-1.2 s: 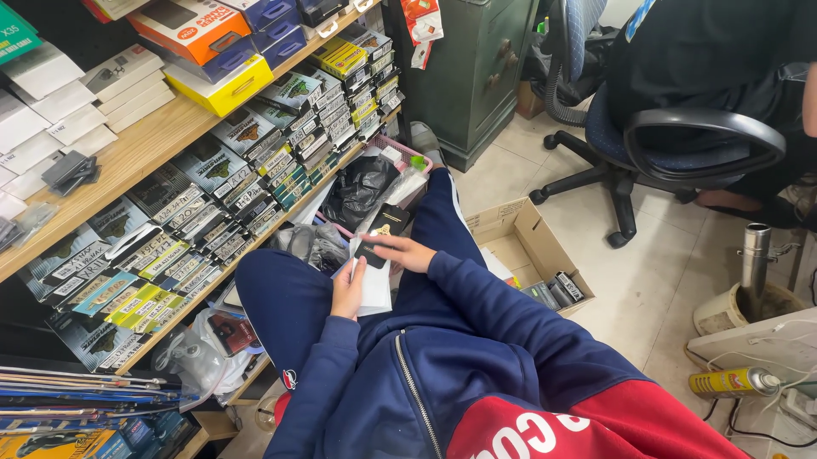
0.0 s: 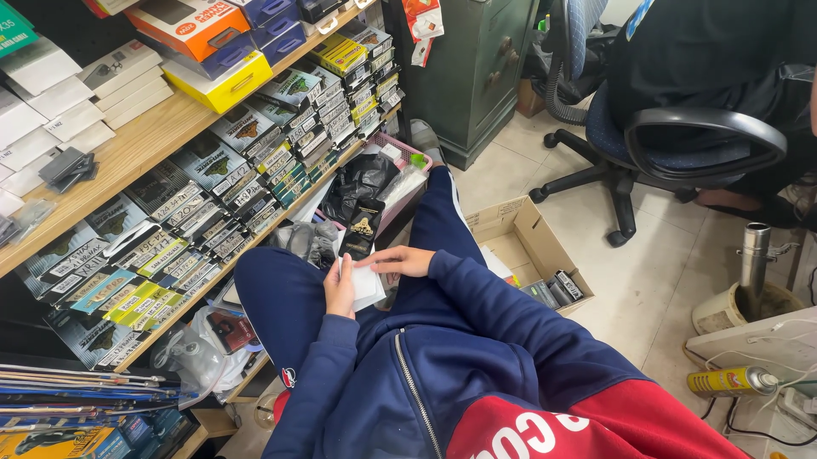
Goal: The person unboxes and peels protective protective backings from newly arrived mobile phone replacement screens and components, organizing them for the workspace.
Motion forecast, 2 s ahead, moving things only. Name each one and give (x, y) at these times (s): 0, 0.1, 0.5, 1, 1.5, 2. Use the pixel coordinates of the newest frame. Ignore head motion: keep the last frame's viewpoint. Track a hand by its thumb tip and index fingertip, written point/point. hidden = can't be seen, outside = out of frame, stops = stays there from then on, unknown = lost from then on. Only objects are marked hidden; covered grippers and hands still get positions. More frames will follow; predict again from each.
black and gold screen protectors in white sleeve: (361, 250) (361, 250) (374, 251) stops
left hand: (353, 254)/(357, 252) (353, 254)/(357, 252) (367, 252)/(371, 251) (365, 254)/(371, 255) stops
right hand: (368, 268)/(355, 264) (369, 265)/(358, 266) (385, 222)/(388, 199) (369, 253)/(356, 244) (372, 244)/(363, 231) (386, 225)/(386, 204)

